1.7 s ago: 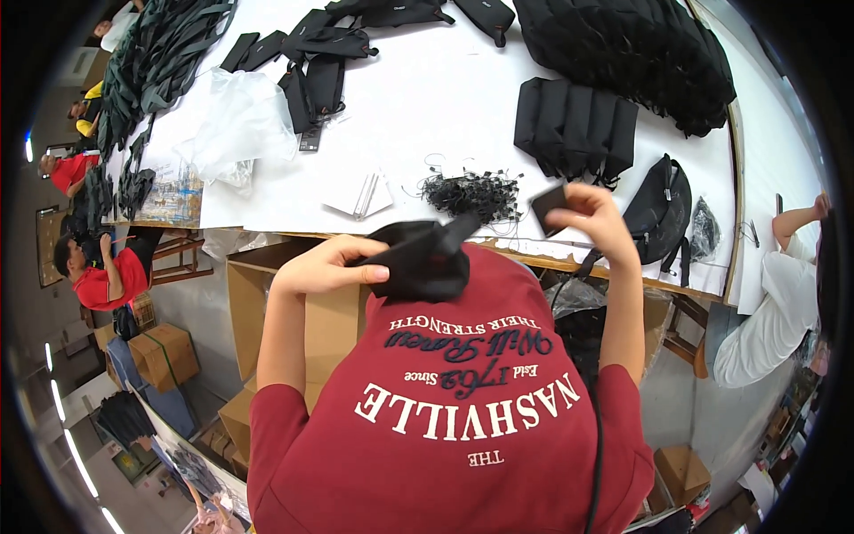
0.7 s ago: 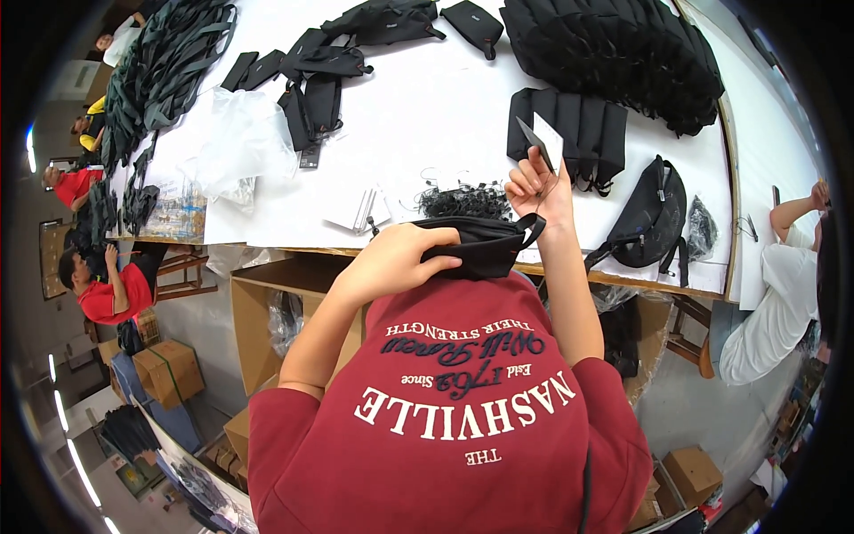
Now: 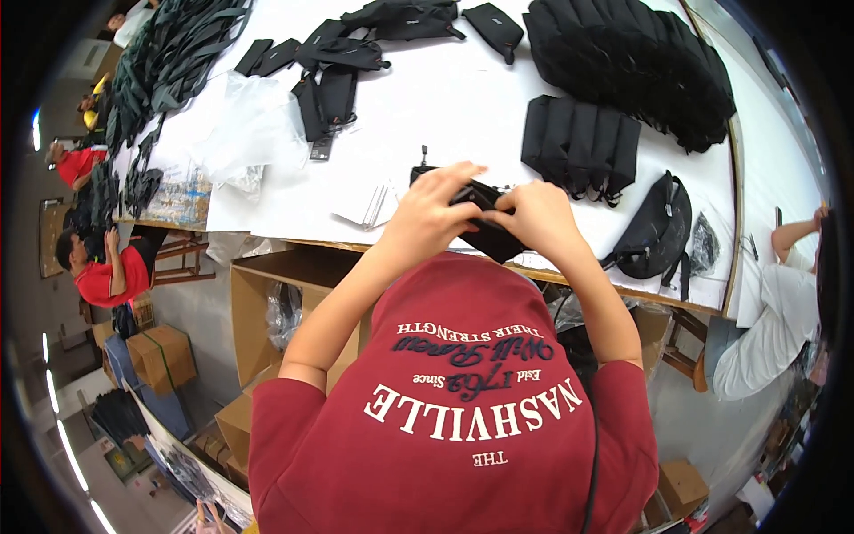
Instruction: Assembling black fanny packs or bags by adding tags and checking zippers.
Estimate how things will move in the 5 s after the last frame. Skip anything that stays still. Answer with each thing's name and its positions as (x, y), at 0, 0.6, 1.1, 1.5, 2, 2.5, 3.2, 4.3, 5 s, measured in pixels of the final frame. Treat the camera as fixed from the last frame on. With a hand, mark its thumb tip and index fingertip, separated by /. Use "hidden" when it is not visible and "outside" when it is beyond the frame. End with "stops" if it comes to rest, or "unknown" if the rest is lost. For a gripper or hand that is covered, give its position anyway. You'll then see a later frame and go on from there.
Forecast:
black zippered pouch: (478, 220) (476, 220) (484, 201) (478, 171) (447, 145) (484, 204) (470, 225) (429, 173) (430, 177)
left hand: (469, 225)/(472, 213) (367, 137)/(366, 122) (372, 104)/(373, 104) (462, 151)/(464, 127) (446, 158)/(446, 140) (491, 212)/(489, 183) (482, 153)/(497, 145) (437, 79)/(452, 93) (437, 84)/(452, 102)
right hand: (488, 218)/(503, 215) (499, 245)/(523, 248) (506, 224)/(522, 227) (502, 201)/(517, 200) (522, 179)/(511, 171) (537, 148)/(543, 134) (516, 167)/(521, 163) (450, 239)/(455, 230) (452, 238)/(456, 229)

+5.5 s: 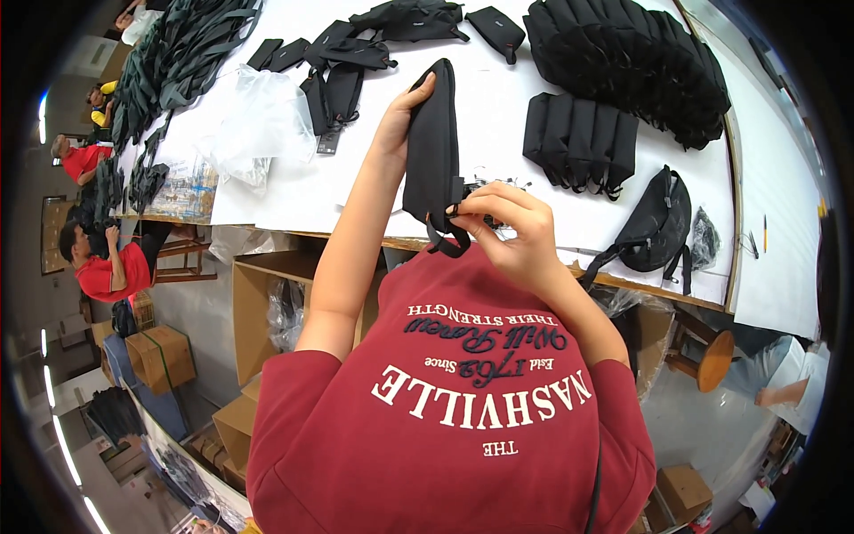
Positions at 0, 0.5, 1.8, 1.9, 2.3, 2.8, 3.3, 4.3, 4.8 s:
black zippered pouch: (432, 152) (437, 156) (482, 159) (480, 160) (469, 193) (465, 211) (480, 235) (490, 234) (494, 239)
left hand: (426, 73)/(444, 91) (431, 81)/(448, 96) (416, 152)/(404, 127) (424, 161)/(408, 128) (419, 181)/(418, 173) (415, 204)/(411, 195) (450, 227)/(444, 216) (469, 239)/(463, 227) (471, 233)/(467, 216)
right hand: (460, 222)/(464, 212) (473, 206)/(473, 200) (520, 179)/(527, 161) (520, 179)/(526, 163) (521, 185)/(522, 170) (532, 192)/(536, 192) (526, 220)/(526, 208) (514, 232)/(516, 223) (511, 228)/(510, 216)

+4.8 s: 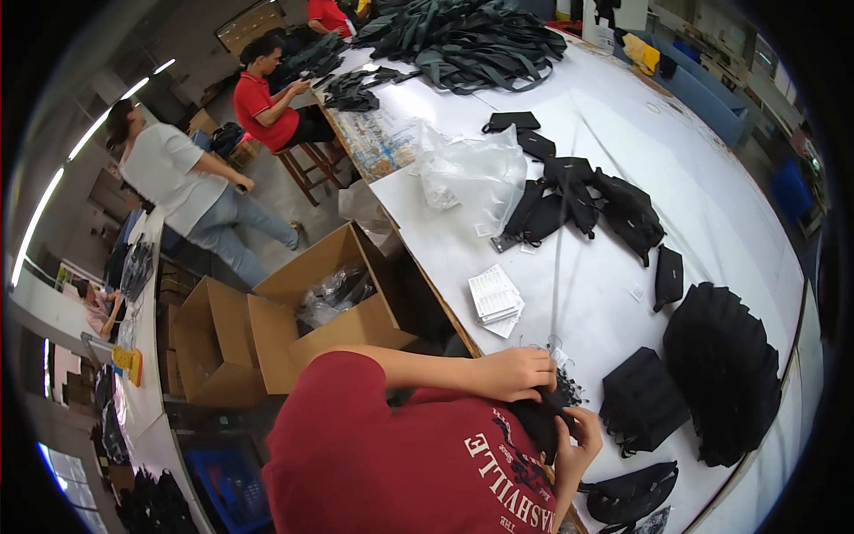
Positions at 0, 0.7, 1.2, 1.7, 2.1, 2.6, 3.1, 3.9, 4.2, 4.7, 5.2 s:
black zippered pouch: (544, 417) (536, 414) (528, 426) (516, 420) (521, 425) (572, 387) (684, 443) (676, 436) stops
black and white hang tag: hidden hidden hidden hidden hidden hidden hidden (486, 282) (481, 268) (471, 261) (479, 284)
thin black tag string: hidden hidden hidden hidden hidden hidden hidden hidden (565, 421) (585, 447) (578, 434)
left hand: (537, 400)/(546, 389) (534, 386)/(537, 378) (517, 416)/(522, 402) (495, 399)/(494, 386) (510, 409)/(507, 396) (532, 435)/(534, 449) (488, 310)/(492, 291) (480, 305)/(469, 270) (479, 283)/(468, 258) (460, 261)/(460, 254) (480, 294)/(480, 275)
right hand: (559, 419)/(566, 412) (561, 456)/(570, 448) (558, 452)/(566, 435) (548, 453)/(560, 455) (544, 449)/(551, 450) (583, 418)/(580, 426) (675, 461)/(667, 465) (655, 444)/(658, 447) (569, 425)/(576, 422) (589, 449)/(593, 450) (553, 431)/(563, 428)

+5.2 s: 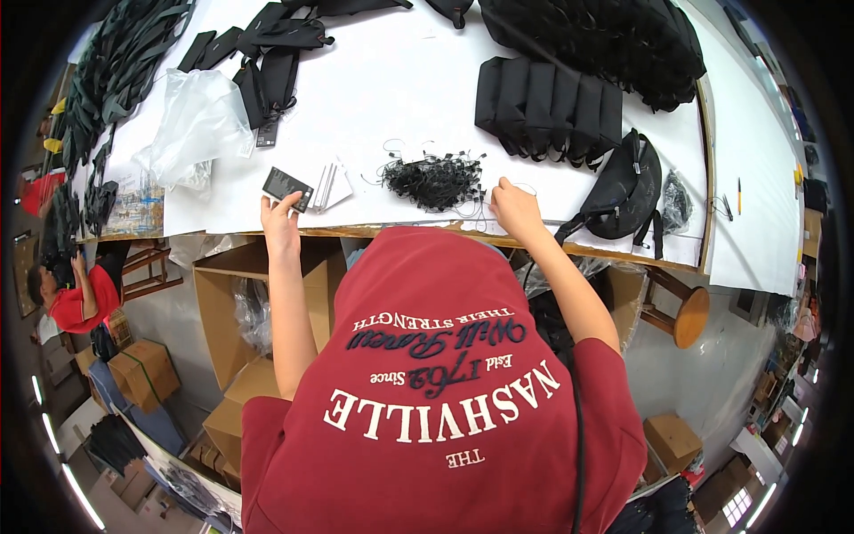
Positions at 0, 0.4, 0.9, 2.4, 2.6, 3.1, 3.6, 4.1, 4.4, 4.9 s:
black and white hang tag: (287, 188) (371, 193) (415, 216) (412, 233) (416, 227) (427, 182) (449, 186) (453, 179) (451, 199) (439, 204)
thin black tag string: (515, 188) (483, 195) (442, 199) hidden hidden hidden hidden hidden hidden hidden
black zippered pouch: (279, 77) (279, 77) (279, 77) (279, 77) (279, 77) (279, 77) (273, 81) (387, 116) (412, 138) (422, 146)
black zippered pouch: (251, 95) (251, 95) (251, 95) (251, 95) (251, 95) (251, 95) (249, 93) (365, 128) (381, 152) (396, 140)
left hand: (296, 193)/(281, 181) (379, 189)/(375, 182) (417, 215)/(421, 199) (418, 209)/(419, 214) (417, 201)/(418, 208) (332, 105)/(315, 93) (275, 113)/(269, 112) (374, 157)/(369, 153) (412, 195)/(412, 188) (394, 196)/(389, 184)
right hand: (492, 207)/(496, 197) (489, 192)/(495, 194) (447, 206)/(453, 199) (430, 214)/(432, 206) (429, 210)/(435, 200) (443, 181)/(447, 188) (464, 185)/(465, 192) (466, 180)/(465, 184) (468, 193)/(471, 197) (446, 195)/(451, 194)

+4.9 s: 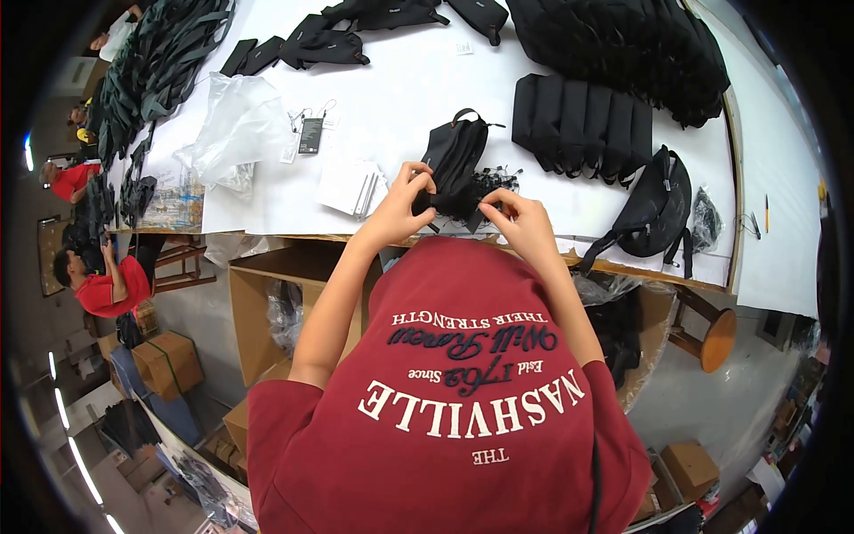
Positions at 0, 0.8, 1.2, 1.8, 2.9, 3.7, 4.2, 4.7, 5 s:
black and white hang tag: (476, 218) hidden hidden hidden hidden hidden hidden (506, 253) (520, 270)
black zippered pouch: (462, 160) (440, 168) (441, 187) (431, 193) (433, 201) (451, 197) (445, 199) (452, 208) (468, 233)
black zippered pouch: (436, 154) (380, 171) stops
left hand: (434, 207)/(429, 196) (432, 209)/(428, 202) (457, 199)/(453, 196) (478, 198)/(476, 202) (493, 225)/(490, 225) (475, 232)/(469, 229) (474, 241)/(467, 240) (493, 283)/(480, 282) (506, 339)/(495, 332)
right hand: (484, 209)/(489, 208) (450, 210)/(448, 205) (478, 203)/(479, 201) (496, 191)/(492, 186) (497, 220)/(497, 203) (480, 236)/(482, 217) (479, 242)/(483, 224) (515, 212)/(512, 218) (502, 225)/(502, 243)

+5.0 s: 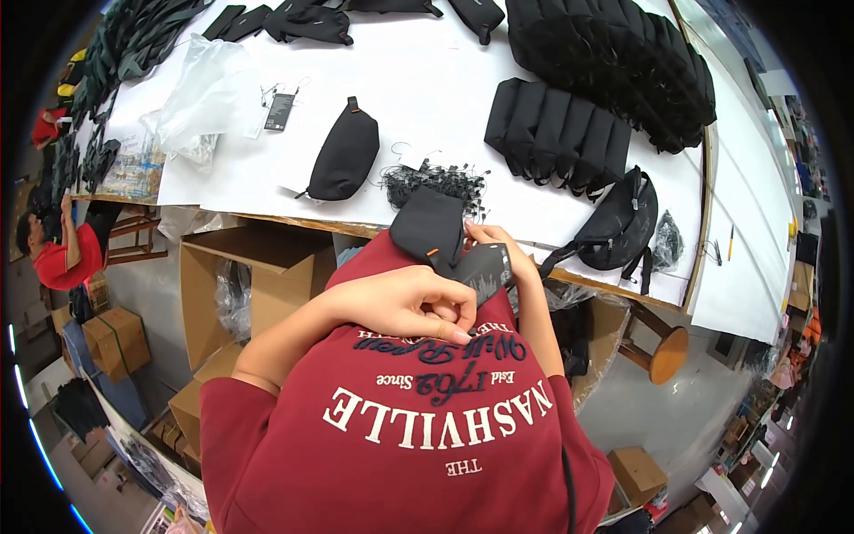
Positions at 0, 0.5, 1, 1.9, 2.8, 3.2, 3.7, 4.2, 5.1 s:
black and white hang tag: (483, 271) (494, 228) hidden hidden (467, 250) (568, 182) (492, 144) (522, 117) hidden
black zippered pouch: (430, 227) (461, 145) (453, 145) (450, 237) (400, 217) (393, 227) (397, 235) (423, 204) (510, 197)
left hand: (464, 340)/(452, 332) (442, 248)/(450, 241) (423, 180)/(460, 158) (424, 257)/(432, 250) (380, 231)/(367, 220) (382, 236)/(372, 226) (392, 255)/(387, 249) (397, 219)/(390, 201) (416, 154)/(406, 134)
right hand: (465, 223)/(462, 240) (490, 148)/(490, 155) (485, 151)/(484, 137) (451, 208)/(457, 205) (462, 270)/(462, 237) (558, 189)/(567, 188) (502, 128)/(484, 151) (518, 119)/(541, 160) (525, 220)/(536, 218)

